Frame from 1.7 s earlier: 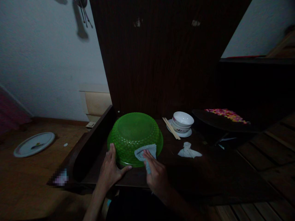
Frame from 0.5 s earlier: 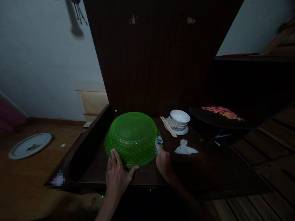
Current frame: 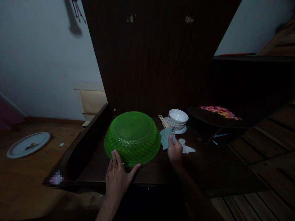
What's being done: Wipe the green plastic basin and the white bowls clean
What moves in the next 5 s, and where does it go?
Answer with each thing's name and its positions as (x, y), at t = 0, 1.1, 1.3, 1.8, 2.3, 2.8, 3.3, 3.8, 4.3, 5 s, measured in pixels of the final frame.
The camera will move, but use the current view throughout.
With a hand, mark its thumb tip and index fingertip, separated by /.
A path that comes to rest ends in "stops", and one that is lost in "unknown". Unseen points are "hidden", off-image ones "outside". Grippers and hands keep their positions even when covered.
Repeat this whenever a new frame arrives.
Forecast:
light blue cloth: (166, 137) (146, 152) (151, 155) (198, 147) (208, 147) (204, 144) (197, 142) (186, 141) (171, 142) (157, 145)
left hand: (138, 164)/(115, 149) (126, 153)/(108, 139) (125, 153)/(108, 139) (162, 158)/(159, 152) (182, 152)/(178, 150) (177, 152)/(179, 151) (178, 152)/(180, 152) (168, 161)/(170, 165) (120, 160)/(123, 153) (127, 162)/(109, 143)
right hand: (170, 135)/(165, 137) (145, 159)/(139, 156) (153, 156)/(148, 158) (209, 146)/(201, 147) (222, 146)/(213, 148) (217, 144)/(210, 144) (209, 140)/(202, 142) (197, 140)/(191, 141) (178, 139)/(173, 142) (157, 154)/(153, 154)

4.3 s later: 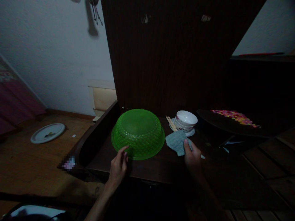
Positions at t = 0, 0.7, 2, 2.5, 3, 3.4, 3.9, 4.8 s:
light blue cloth: (177, 142) (162, 144) (160, 138) (155, 145) (140, 150) (157, 145) (159, 114) (141, 119)
left hand: (126, 154)/(129, 148) (132, 157)/(117, 137) (137, 147)/(117, 132) (136, 147)/(117, 132) (134, 147)/(117, 133) (127, 144)/(117, 132) (129, 141)/(120, 128) (129, 142)/(121, 129)
right hand: (185, 140)/(179, 143) (162, 153)/(158, 153) (156, 143)/(155, 136) (152, 152)/(147, 141) (140, 160)/(135, 148) (163, 141)/(158, 140) (162, 109)/(159, 107) (143, 107)/(139, 113)

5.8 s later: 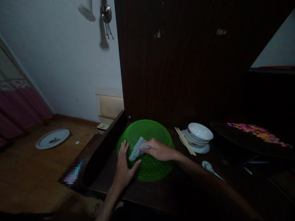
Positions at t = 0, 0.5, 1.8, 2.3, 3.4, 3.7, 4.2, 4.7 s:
green plastic basin: (146, 149) (146, 149) (146, 149) (146, 148) (145, 137) (138, 133) (169, 144) (174, 154)
light blue cloth: (137, 149) (164, 115) (177, 156) (177, 157) (181, 161) (179, 160) (202, 156) (202, 161)
left hand: (137, 159)/(129, 144) (138, 159)/(129, 144) (117, 157)/(115, 150) (120, 157)/(120, 152) (119, 130)/(124, 123) (116, 118)/(123, 113) (161, 134)/(164, 121) (157, 162)/(171, 141)
right hand: (139, 148)/(139, 157) (163, 111)/(160, 113) (176, 141)/(171, 142) (173, 141)/(168, 144) (177, 143)/(171, 145) (178, 142)/(171, 144) (200, 135)/(194, 134) (193, 139)/(189, 139)

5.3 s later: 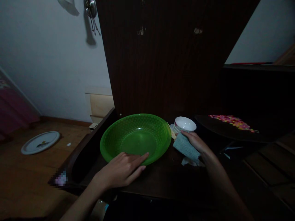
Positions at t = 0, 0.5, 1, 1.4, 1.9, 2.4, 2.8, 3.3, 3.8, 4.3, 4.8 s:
green plastic basin: (136, 139) (131, 136) stops
light blue cloth: (186, 147) (182, 153) (181, 160) (181, 161) (184, 161) (200, 161) (210, 165) (212, 166) (208, 165) (208, 144) (183, 154)
white bowl: (185, 125) (185, 125) (185, 125) (185, 125) (185, 125) (185, 125) (185, 125) (184, 124) (188, 124) (194, 124) (178, 134)
left hand: (143, 169)/(150, 156) (139, 162)/(141, 158) (137, 154)/(138, 152) (150, 149)/(154, 141) (163, 151)/(165, 149) (179, 156)/(183, 154) (183, 128)/(175, 121) (179, 125)/(174, 123) unknown
right hand: (180, 130)/(176, 133) (178, 137)/(178, 142) (178, 144)/(177, 149) (179, 146)/(179, 151) (182, 147)/(181, 152) (199, 147)/(197, 151) (210, 151)/(206, 155) (213, 152)/(209, 156) (211, 150)/(208, 154) (215, 131)/(208, 131) (189, 130)/(181, 126)

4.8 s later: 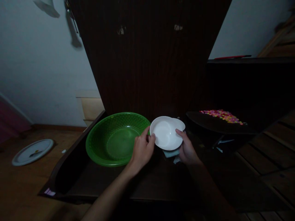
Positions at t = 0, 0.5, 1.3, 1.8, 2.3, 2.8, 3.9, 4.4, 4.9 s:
light blue cloth: (172, 153) (190, 166) (191, 146) (171, 137) (165, 145) (174, 152) (168, 150) (170, 152) (175, 143)
white bowl: (166, 133) (182, 147) (171, 146) (168, 147) (168, 144) (171, 146) stops
right hand: (176, 128)/(170, 124) (189, 136)/(179, 135) (186, 134)/(184, 134) (171, 143)/(169, 140) (165, 152)/(162, 152) (175, 148)/(177, 152) (179, 156)/(170, 154) (175, 151)/(175, 157) (178, 135)/(176, 139)

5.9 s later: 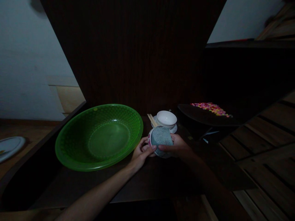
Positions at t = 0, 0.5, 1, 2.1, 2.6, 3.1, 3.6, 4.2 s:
light blue cloth: (162, 139) (167, 138) (172, 136) (192, 126) (192, 127) (187, 127) (173, 138) (157, 144)
left hand: (156, 147)/(153, 140) (155, 145)/(153, 141) (152, 145)/(153, 141) (149, 151)/(150, 140) (149, 150)/(152, 143) (149, 150)/(152, 142) (150, 150)/(153, 144) (152, 147)/(153, 143)
right hand: (159, 147)/(155, 137) (168, 141)/(167, 126) (170, 136)/(173, 124) (189, 125)/(198, 118) (189, 125)/(197, 119) (184, 128)/(190, 119) (176, 134)/(174, 126) (164, 146)/(155, 141)

